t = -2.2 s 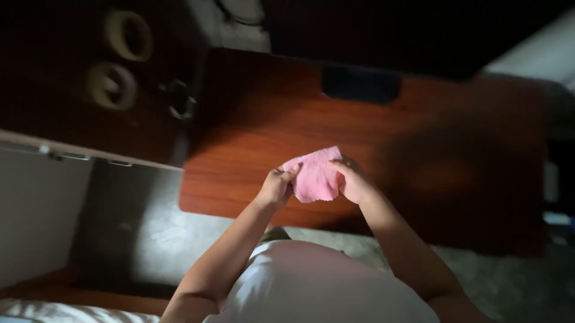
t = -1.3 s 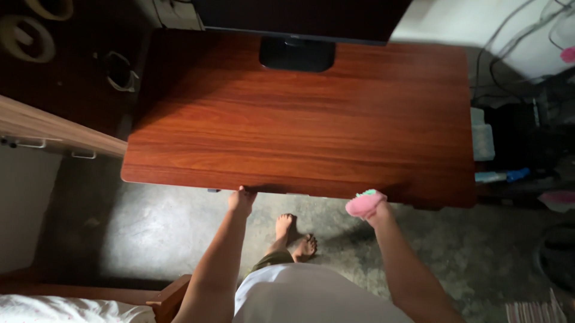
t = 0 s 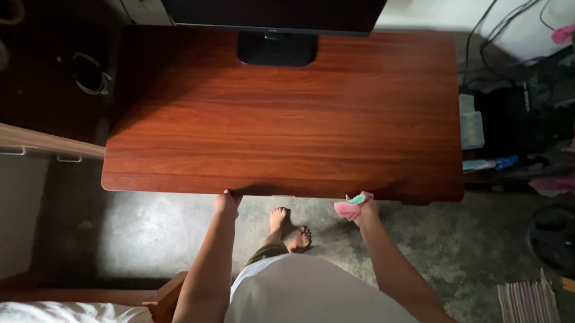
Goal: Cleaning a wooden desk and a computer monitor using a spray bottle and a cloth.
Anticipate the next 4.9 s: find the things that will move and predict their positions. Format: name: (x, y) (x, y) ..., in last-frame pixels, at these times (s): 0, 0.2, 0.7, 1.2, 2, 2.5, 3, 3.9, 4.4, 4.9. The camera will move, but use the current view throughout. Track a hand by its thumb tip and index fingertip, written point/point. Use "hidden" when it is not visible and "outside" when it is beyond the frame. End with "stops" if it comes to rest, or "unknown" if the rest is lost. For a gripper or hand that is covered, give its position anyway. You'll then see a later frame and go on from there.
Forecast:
pink and green cloth: (352, 206) (355, 213) (353, 109) (350, 42) (374, 63) (368, 63) (348, 122) (473, 165) (464, 166) (479, 112)
black computer monitor: (274, 15) (274, 15) (274, 15) outside outside (294, 11) (260, 32) stops
left hand: (226, 188)/(230, 186) (224, 184)/(228, 184) (213, 94)/(227, 90) (198, 30)/(220, 11) (209, 28)/(227, 14) (208, 31)/(225, 18) (331, 111)/(335, 108) (356, 207)/(357, 208) (392, 203)/(397, 208) (383, 222)/(383, 223)
right hand: (360, 194)/(363, 195) (360, 193)/(358, 196) (384, 88)/(362, 88) (376, 25)/(366, 39) (381, 38)/(375, 45) (372, 36)/(369, 40) (360, 108)/(353, 110) (462, 173)/(470, 160) (450, 183)/(455, 161) (467, 123)/(466, 104)

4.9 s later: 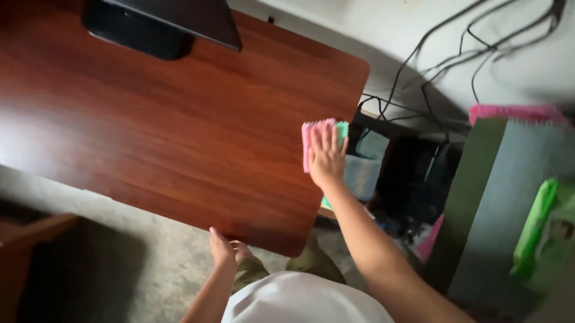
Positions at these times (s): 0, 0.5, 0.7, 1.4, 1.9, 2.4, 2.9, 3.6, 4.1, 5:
pink and green cloth: (323, 140) (298, 87) (269, 202) (261, 203) (172, 105) (266, 73) (162, 167) (132, 174) (186, 65) (19, 44)
left hand: (211, 228)/(221, 228) (245, 228)/(235, 228) (243, 225)/(236, 224) (230, 228)/(229, 224) (223, 243)/(228, 238) (193, 212)/(197, 210) (143, 188)/(146, 189) (105, 186)/(111, 184) (83, 189)/(88, 189) outside
right hand: (310, 149)/(314, 128) (286, 88)/(290, 82) (271, 223)/(255, 215) (266, 215)/(249, 202) (167, 108)/(174, 104) (257, 84)/(260, 56) (165, 185)/(146, 169) (132, 191)/(116, 182) (169, 65)/(187, 46) (5, 50)/(27, 34)

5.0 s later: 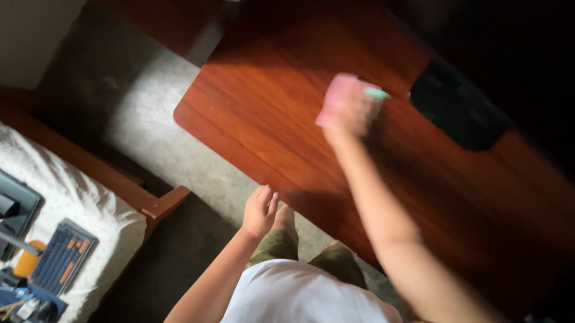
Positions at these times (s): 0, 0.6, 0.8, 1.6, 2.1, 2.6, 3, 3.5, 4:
pink and green cloth: (348, 100) (468, 150) (462, 129) (402, 79) (394, 86) (245, 142) (388, 25) (316, 99) outside
left hand: (276, 195)/(273, 197) (321, 191)/(323, 183) (336, 194)/(342, 181) (327, 190)/(331, 181) (276, 170)/(276, 165) (280, 157)/(276, 153) (272, 165)/(270, 161) (266, 158)/(266, 154) (251, 161)/(247, 159)
right hand: (335, 103)/(357, 92) (459, 147)/(475, 137) (475, 130)/(485, 124) (408, 72)/(403, 79) (376, 82)/(398, 68) (334, 62)/(342, 65) (371, 31)/(374, 41) (299, 88)/(320, 70) outside

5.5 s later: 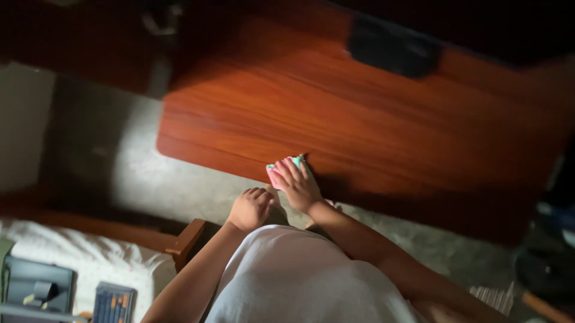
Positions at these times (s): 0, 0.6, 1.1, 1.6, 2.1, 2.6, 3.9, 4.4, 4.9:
pink and green cloth: (285, 171) (428, 183) (423, 182) (465, 197) (397, 197) (367, 135) outside outside outside
left hand: (272, 203)/(271, 200) (345, 217)/(342, 217) (357, 213)/(355, 211) (365, 199)/(365, 180) (360, 194)/(360, 189) (317, 138)/(308, 126) outside outside outside
right hand: (283, 185)/(273, 169) (411, 191)/(416, 183) (403, 188)/(419, 169) (466, 184)/(486, 202) (411, 183)/(400, 187) (383, 129)/(376, 123) outside outside outside

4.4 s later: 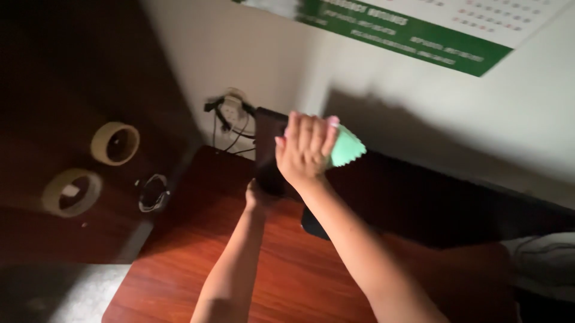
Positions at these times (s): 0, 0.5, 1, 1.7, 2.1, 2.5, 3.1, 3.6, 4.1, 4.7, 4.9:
pink and green cloth: (337, 144) (286, 155) (287, 183) (410, 250) (401, 274) (368, 236) (354, 237) (329, 213) (390, 260) (491, 301) outside
left hand: (255, 177)/(271, 168) (261, 175)/(278, 168) (263, 175)/(271, 173) (256, 170)/(275, 160) (266, 200)/(278, 202) (289, 300)/(295, 294) (300, 317)/(302, 315) (293, 316)/(294, 313) (297, 305)/(294, 306) (377, 266)/(377, 249) (372, 261)/(367, 239)
right hand: (279, 136)/(298, 111) (275, 166)/(261, 150) (281, 190)/(265, 177) (401, 258)/(388, 242) (396, 271)/(417, 259) (368, 229)/(378, 224) (343, 246)/(351, 225) (327, 217)/(334, 207) (370, 264)/(384, 250) (474, 295)/(478, 287) outside

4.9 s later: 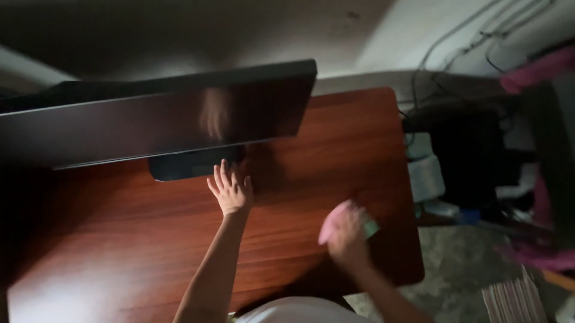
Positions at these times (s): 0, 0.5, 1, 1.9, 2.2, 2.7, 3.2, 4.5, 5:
pink and green cloth: (346, 223) (375, 186) (402, 153) (262, 149) (244, 147) (228, 140) hidden (294, 138) (306, 131)
left hand: (248, 178)/(231, 163) (241, 182)/(232, 167) (244, 175)/(232, 157) (243, 280)/(242, 277) (219, 277)/(221, 270) (203, 267)/(206, 260) (194, 273)/(194, 266) (239, 252)/(245, 246) (239, 248)/(242, 244)
right hand: (332, 233)/(335, 219) (276, 145)/(286, 141) (390, 156)/(407, 142) (252, 150)/(251, 136) (229, 155)/(233, 135) (214, 147)/(218, 128) (210, 122)/(212, 112) (281, 143)/(277, 126) (289, 121)/(290, 108)

